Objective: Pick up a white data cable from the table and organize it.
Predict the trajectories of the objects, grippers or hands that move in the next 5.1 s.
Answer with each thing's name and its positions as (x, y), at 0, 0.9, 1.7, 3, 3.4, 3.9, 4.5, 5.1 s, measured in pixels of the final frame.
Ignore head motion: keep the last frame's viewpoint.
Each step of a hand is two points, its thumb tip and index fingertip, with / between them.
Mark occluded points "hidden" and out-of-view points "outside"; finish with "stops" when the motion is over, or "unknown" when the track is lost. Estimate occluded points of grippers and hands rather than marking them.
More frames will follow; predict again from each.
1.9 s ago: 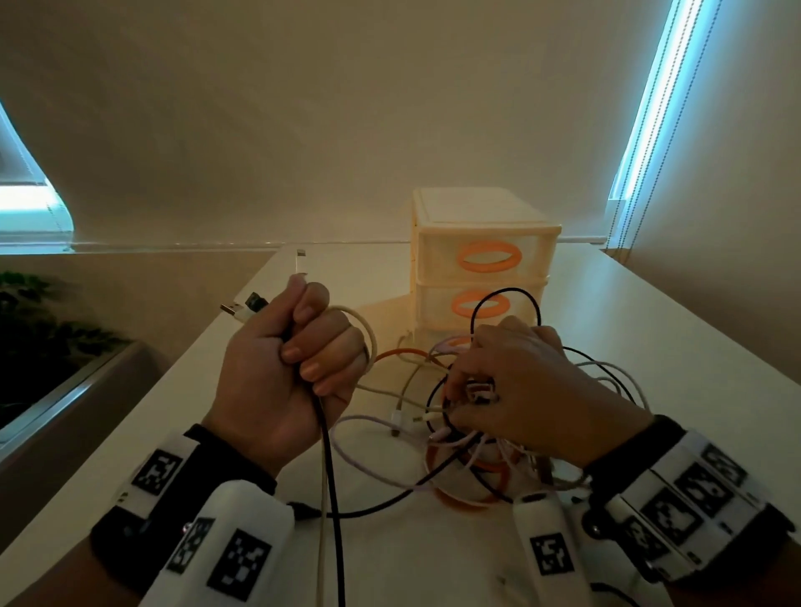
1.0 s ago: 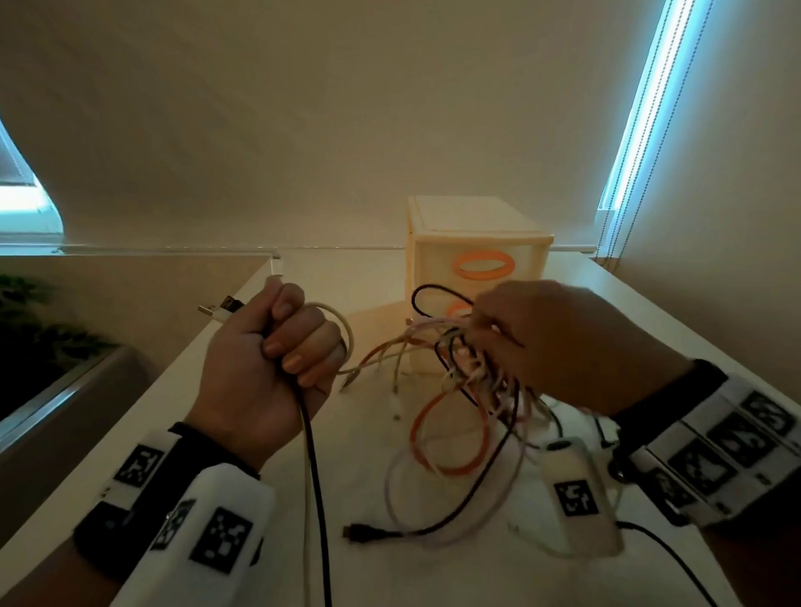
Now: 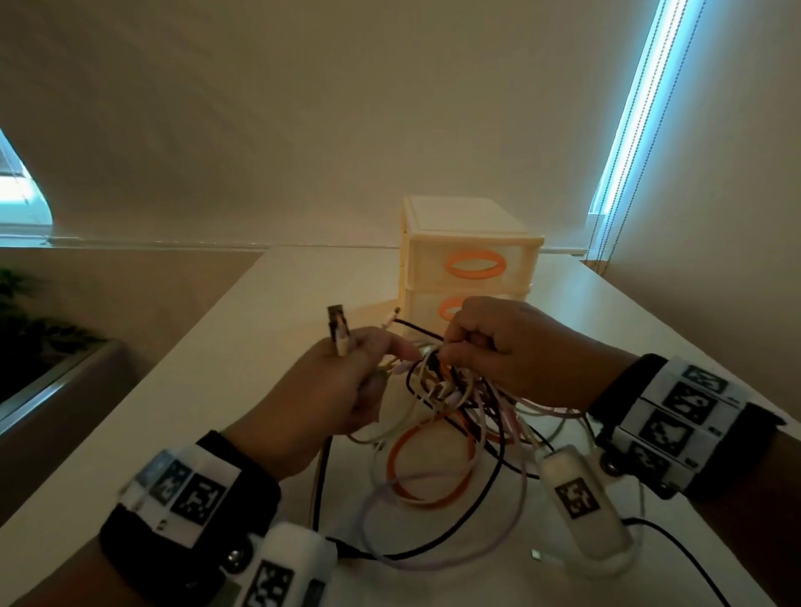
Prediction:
bunch of black and white cables: (323, 457) (312, 458) (292, 428) (318, 443) (294, 404) (336, 415) (294, 411) (306, 439)
white data cable: (369, 439) (342, 434) (320, 360) (351, 379) (335, 327) (379, 366) (345, 331) (362, 367)
black data cable: (425, 333) (437, 323) (420, 324) hidden (413, 351) (402, 363) (385, 381) hidden
tangle of colored cables: (451, 419) (456, 404) (444, 391) (443, 435) (431, 404) (447, 435) (444, 422) (456, 410)
left hand: (381, 331)/(411, 363) (384, 358)/(369, 392) (338, 323)/(337, 350) (382, 333)/(371, 365) (294, 284)/(303, 291) (364, 315)/(363, 349) (297, 281)/(298, 304) (333, 292)/(322, 328)
right hand: (442, 351)/(452, 356) (505, 350)/(467, 339) (518, 399)/(510, 382) (384, 352)/(390, 340) (440, 392)/(469, 411) (391, 323)/(385, 336) (402, 388)/(410, 408) (410, 356)/(423, 373)

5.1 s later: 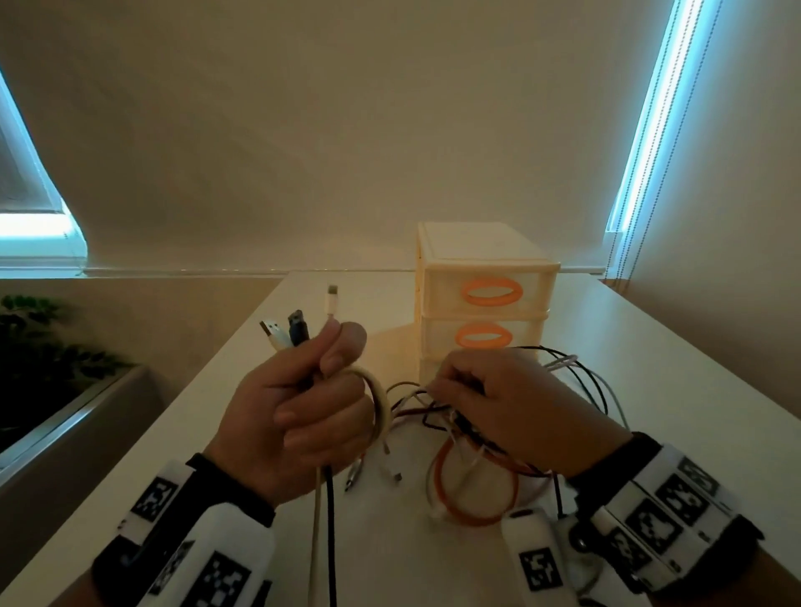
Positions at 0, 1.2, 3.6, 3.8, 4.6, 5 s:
bunch of black and white cables: (325, 478) (340, 446) (335, 467) (352, 478) hidden hidden
white data cable: (380, 400) (384, 358) (361, 413) (393, 452) hidden hidden
left hand: (351, 328)/(340, 365) (318, 312)/(322, 337) (346, 326)/(407, 340) (377, 346)/(437, 367) unknown
right hand: (428, 388)/(441, 405) (431, 372)/(419, 375) unknown

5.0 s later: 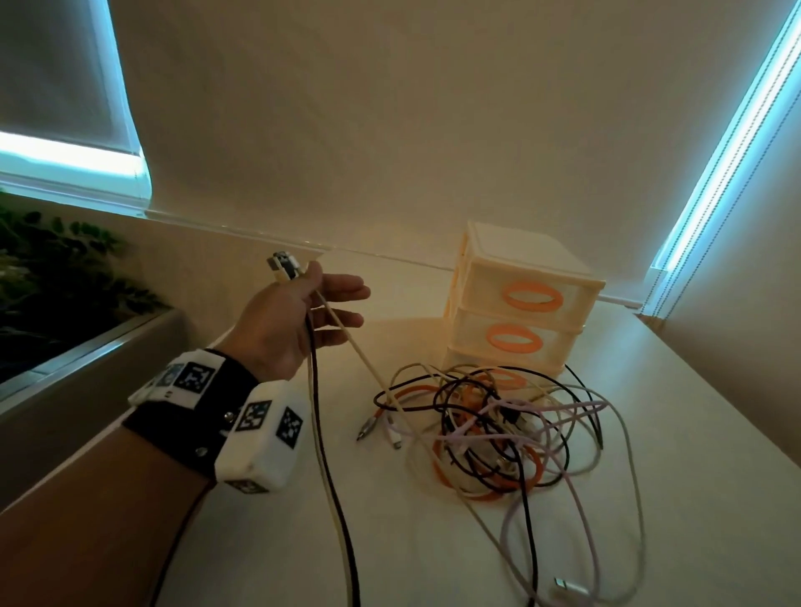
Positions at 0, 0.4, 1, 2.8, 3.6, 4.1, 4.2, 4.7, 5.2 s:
bunch of black and white cables: hidden hidden hidden hidden hidden hidden hidden (401, 489) (367, 444)
white data cable: hidden hidden hidden hidden hidden hidden hidden (410, 517) (372, 460)

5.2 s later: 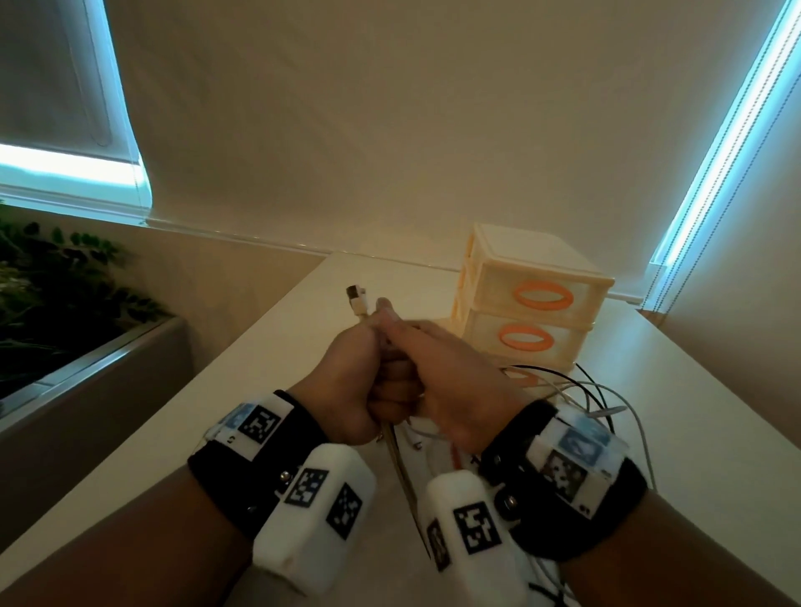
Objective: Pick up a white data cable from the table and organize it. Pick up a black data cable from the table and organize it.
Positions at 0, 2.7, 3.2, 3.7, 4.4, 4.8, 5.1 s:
bunch of black and white cables: (392, 444) (317, 510) (322, 516) (320, 513) (321, 512) (326, 513) (327, 516)
white data cable: (398, 461) outside outside outside (366, 595) (360, 571) (359, 560)
black data cable: (452, 406) (452, 406) (452, 406) (452, 406) (452, 406) (456, 409) (493, 358)
tangle of colored cables: (551, 390) (551, 390) (551, 390) (551, 390) (551, 390) (551, 390) (526, 411)
left hand: (394, 299)/(385, 354) (376, 350)/(345, 385) (372, 341)/(350, 382) (370, 339)/(347, 383) (377, 341)/(349, 382) stops

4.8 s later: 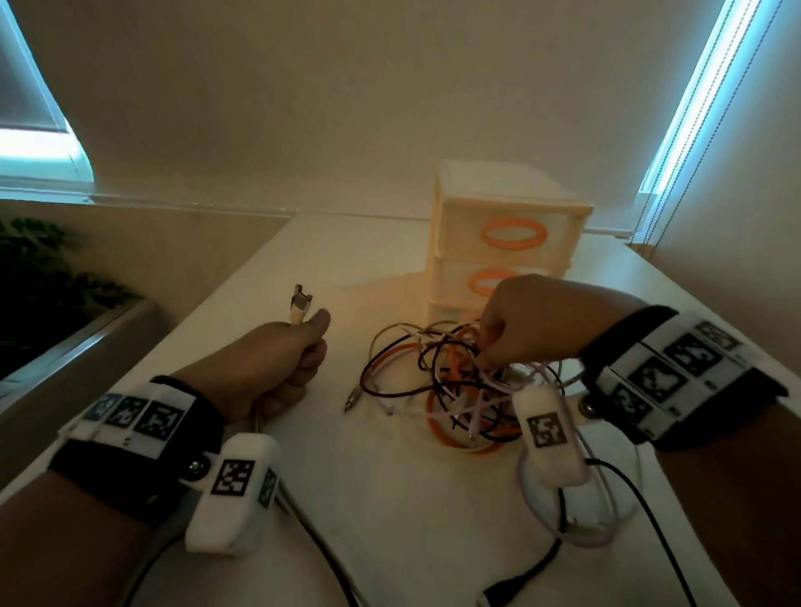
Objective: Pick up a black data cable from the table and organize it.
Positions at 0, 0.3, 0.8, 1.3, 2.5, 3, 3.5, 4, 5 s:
bunch of black and white cables: (285, 494) (286, 497) (287, 497) (290, 499) (317, 368) (336, 376) (307, 352) (330, 357) (338, 434)
white data cable: (325, 551) (324, 540) (322, 538) (321, 536) (335, 406) (351, 415) (331, 393) (355, 394) hidden
black data cable: (425, 369) (461, 310) (420, 368) (449, 317) (388, 297) (379, 318) (365, 298) (371, 340) (430, 384)
tangle of colored cables: (469, 388) (493, 366) (476, 386) (460, 369) (554, 346) (554, 346) (554, 346) (554, 346) (509, 387)
left hand: (330, 304)/(301, 353) (331, 305)/(302, 353) (332, 306)/(297, 349) (330, 303)/(302, 349) (308, 228)/(346, 265) (332, 238)/(371, 282) (247, 217)/(298, 241) (310, 228)/(324, 268) (442, 340)/(443, 365)
right hand: (477, 361)/(497, 363) (544, 209)/(550, 244) (453, 320)/(439, 306) (462, 261)/(460, 288) (437, 320)/(431, 332) (403, 340)/(401, 364) (426, 323)/(425, 344) (418, 348)/(414, 373) (501, 337)/(492, 329)

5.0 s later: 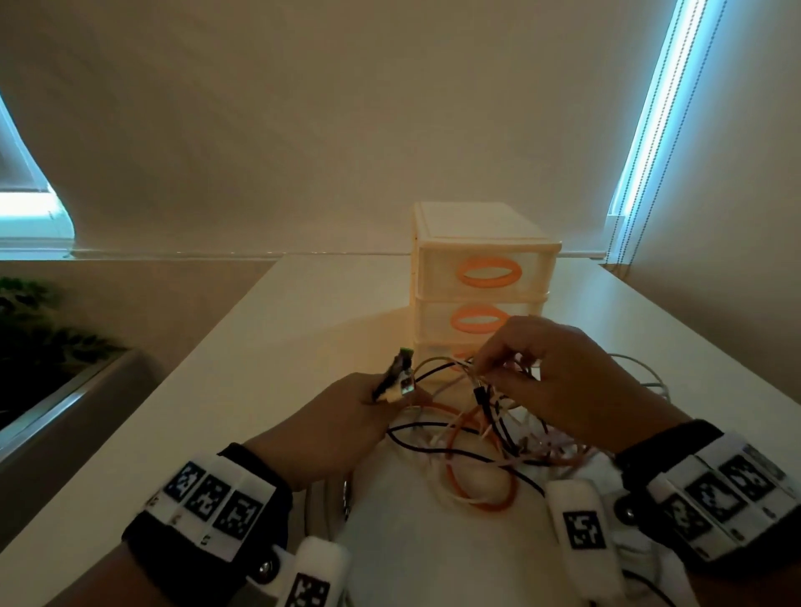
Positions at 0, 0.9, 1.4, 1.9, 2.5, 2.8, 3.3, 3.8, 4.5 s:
bunch of black and white cables: (328, 491) (268, 451) (270, 439) (302, 450) (273, 440) (307, 483) (331, 454) (303, 426) (334, 462)
white data cable: hidden hidden hidden hidden hidden hidden hidden (324, 477) (347, 506)
black data cable: (419, 427) (404, 364) (401, 364) (374, 366) (364, 406) (390, 351) (403, 335) (322, 394) (403, 344)
tangle of colored cables: (494, 432) (534, 378) (529, 388) (541, 385) stops
left hand: (427, 384)/(431, 407) (333, 345)/(330, 364) (338, 342)/(317, 372) (335, 313)/(366, 341) (332, 318)/(342, 361) (394, 360)/(387, 414) (392, 351)/(408, 387) (323, 296)/(342, 324) (403, 371)/(393, 414)
right hand: (485, 376)/(476, 368) (614, 377)/(608, 382) (609, 377)/(575, 332) (392, 365)/(374, 379) (414, 385)/(399, 388) (382, 361)/(380, 335) (419, 342)/(406, 327) (338, 427)/(328, 431) (417, 345)/(413, 361)

